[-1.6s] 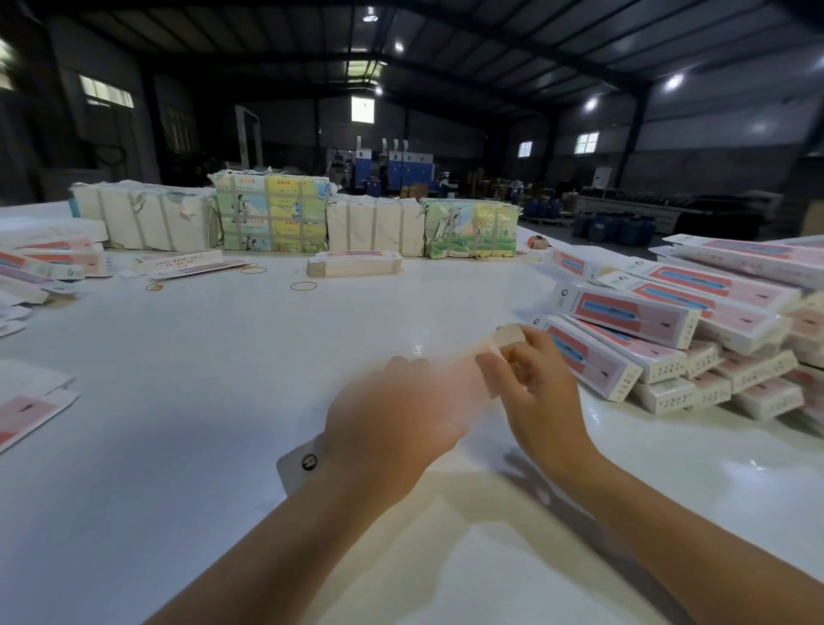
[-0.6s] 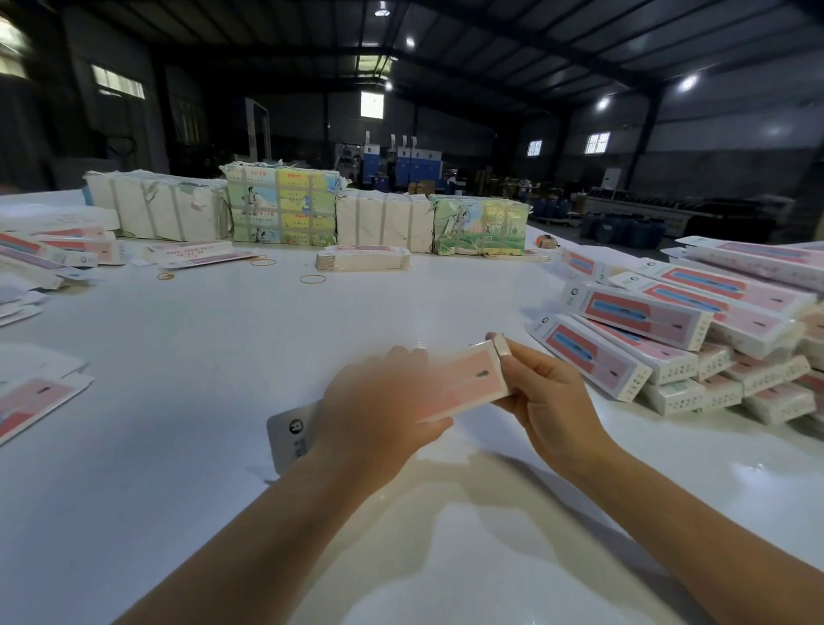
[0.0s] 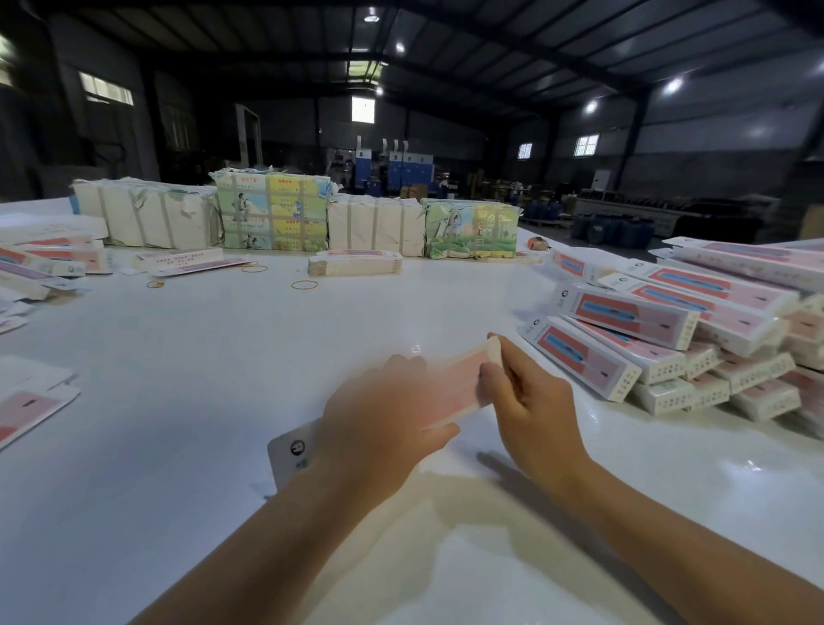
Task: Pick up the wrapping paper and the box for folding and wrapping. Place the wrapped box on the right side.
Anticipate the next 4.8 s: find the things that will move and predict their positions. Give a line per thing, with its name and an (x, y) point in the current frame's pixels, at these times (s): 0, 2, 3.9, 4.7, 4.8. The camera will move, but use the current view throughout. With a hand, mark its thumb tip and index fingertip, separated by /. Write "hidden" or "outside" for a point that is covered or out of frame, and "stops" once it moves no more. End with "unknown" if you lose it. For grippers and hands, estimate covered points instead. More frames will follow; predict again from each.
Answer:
pink and white toothbrush box: (402, 406) hidden hidden (738, 244) (738, 244)

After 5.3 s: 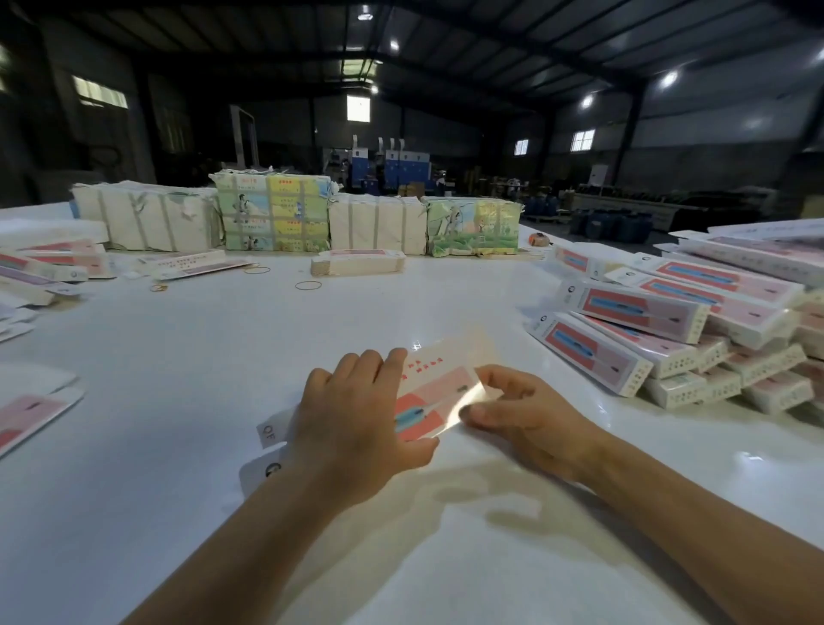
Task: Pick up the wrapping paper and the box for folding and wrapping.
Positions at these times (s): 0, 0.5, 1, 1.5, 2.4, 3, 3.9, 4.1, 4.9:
pink and white toothbrush box: (380, 415) (395, 400) (395, 381) (396, 399) (407, 397) (400, 409) (401, 410) (404, 413) (404, 405)
left hand: (439, 439)/(404, 350) (439, 429)/(416, 387) (443, 409)/(396, 370) (443, 421)/(399, 369) (456, 414)/(407, 371) (457, 413)/(410, 364) (436, 444)/(398, 392) (436, 456)/(399, 403) (456, 414)/(418, 353)
right hand: (465, 417)/(448, 389) (463, 398)/(464, 403) (484, 359)/(483, 321) (470, 362)/(474, 326) (471, 360)/(528, 307) (490, 349)/(454, 346) (499, 358)/(477, 386) (489, 354)/(480, 378) (504, 344)/(488, 340)

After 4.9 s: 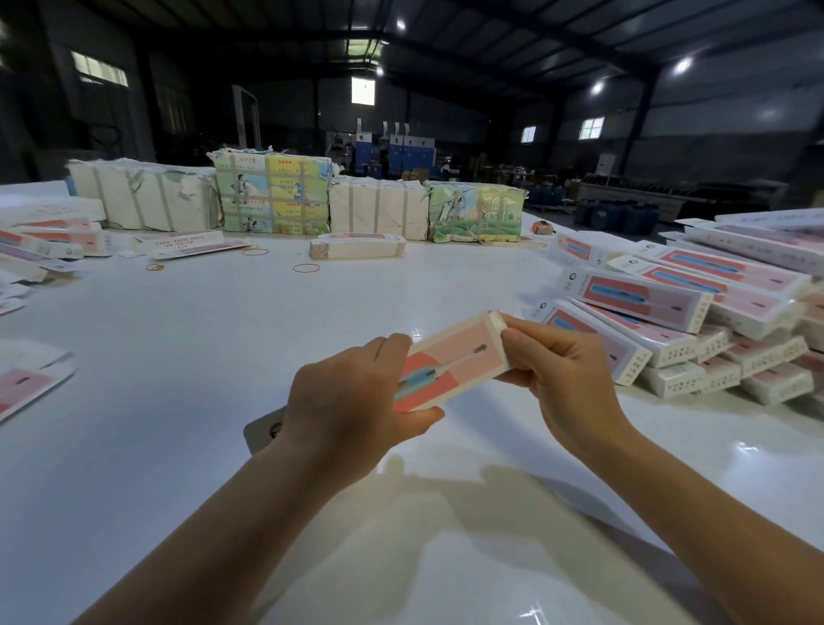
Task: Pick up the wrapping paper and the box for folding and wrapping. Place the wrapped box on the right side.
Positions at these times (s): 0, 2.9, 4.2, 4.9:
pink and white toothbrush box: hidden outside (378, 397) (368, 406)

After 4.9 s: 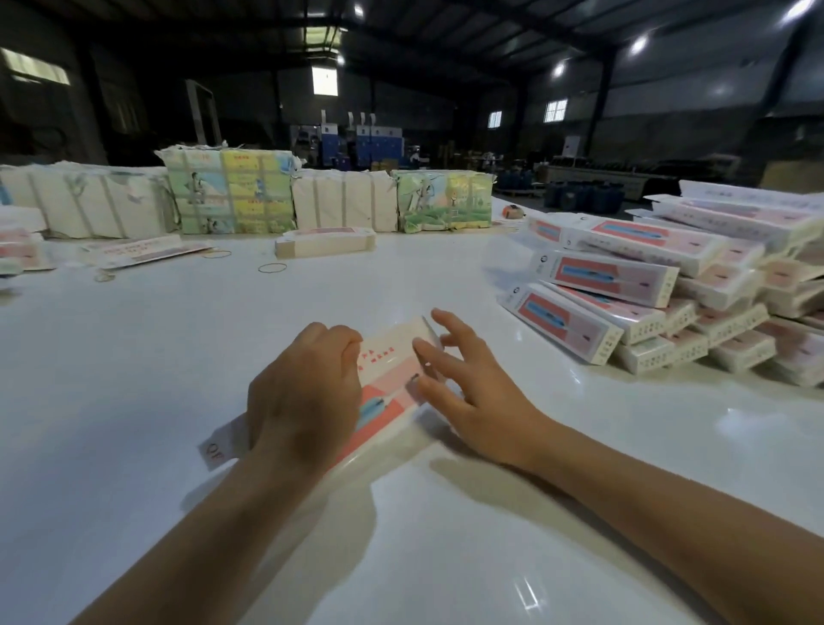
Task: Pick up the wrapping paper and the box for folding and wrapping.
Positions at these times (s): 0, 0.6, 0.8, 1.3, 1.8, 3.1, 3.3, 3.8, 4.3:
pink and white toothbrush box: (345, 406) (345, 399) (361, 398) (358, 396) (368, 399) (364, 385) (362, 388) (372, 386) (370, 397)
left hand: (357, 331)/(356, 338) (362, 377)/(349, 337) (374, 346)/(362, 325) (424, 396)/(377, 306) (436, 393)/(388, 313) (426, 402)/(370, 358) (424, 406)/(374, 358) (438, 393)/(378, 359) (455, 392)/(396, 355)
right hand: (414, 373)/(407, 342) (427, 373)/(437, 370) (433, 367)/(444, 373) (443, 362)/(448, 366) (429, 366)/(415, 363) (445, 337)/(471, 274) (446, 342)/(438, 328) (441, 328)/(454, 288) (436, 338)/(424, 330)

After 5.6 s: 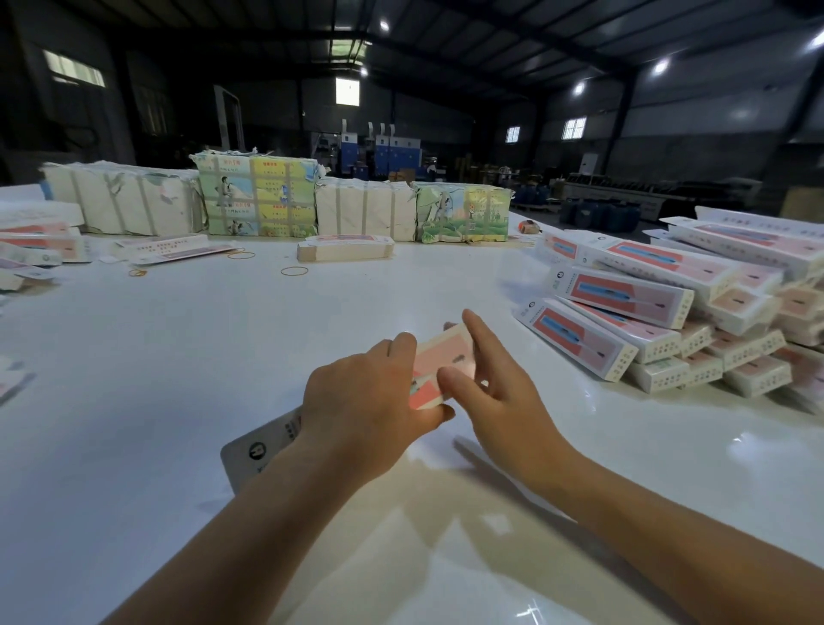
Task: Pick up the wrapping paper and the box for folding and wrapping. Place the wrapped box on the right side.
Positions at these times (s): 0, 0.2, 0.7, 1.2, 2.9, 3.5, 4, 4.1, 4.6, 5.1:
pink and white toothbrush box: (367, 402) (366, 405) (347, 415) (693, 199) hidden (697, 244) stops
pink and white toothbrush box: hidden hidden hidden hidden outside (404, 376) (361, 387) (362, 388) (371, 384) (356, 403)
left hand: (455, 392)/(406, 354) (453, 387)/(402, 358) (447, 433)/(418, 367) (459, 438)/(465, 420) outside (373, 405)/(389, 378) (425, 405)/(379, 330) (425, 401)/(380, 339) (441, 388)/(385, 363) (436, 412)/(391, 353)
right hand: (445, 361)/(459, 303) (436, 369)/(431, 352) (434, 424)/(413, 351) (713, 226)/(716, 214) (452, 409)/(434, 429) (482, 340)/(465, 355) (465, 338)/(460, 304) (439, 365)/(428, 347) (460, 346)/(440, 335) (449, 364)/(439, 339)

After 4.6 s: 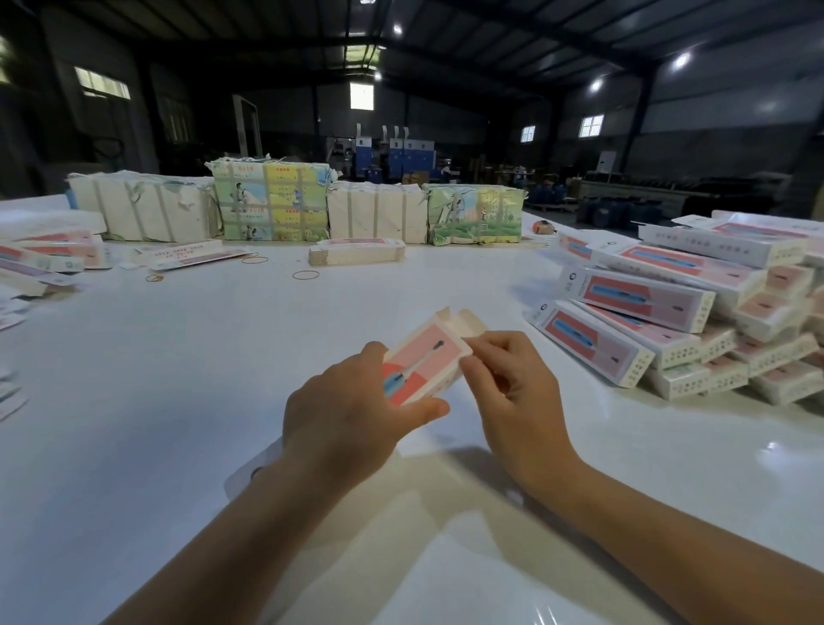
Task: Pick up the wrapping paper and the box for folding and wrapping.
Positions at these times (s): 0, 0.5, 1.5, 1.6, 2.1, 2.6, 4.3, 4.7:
pink and white toothbrush box: (376, 390) (362, 409) (376, 414) (372, 416) (368, 418) (361, 416) (483, 254) (792, 210)
left hand: (446, 394)/(390, 368) (441, 419)/(396, 358) (453, 417)/(405, 358) (452, 414)/(404, 363) (449, 414)/(403, 360) (425, 451)/(387, 390) unknown
right hand: (466, 351)/(446, 340) (456, 369)/(445, 344) (449, 374)/(442, 360) (453, 370)/(442, 370) (463, 361)/(433, 363) (460, 373)/(437, 364) (501, 317)/(503, 267) outside/(813, 207)

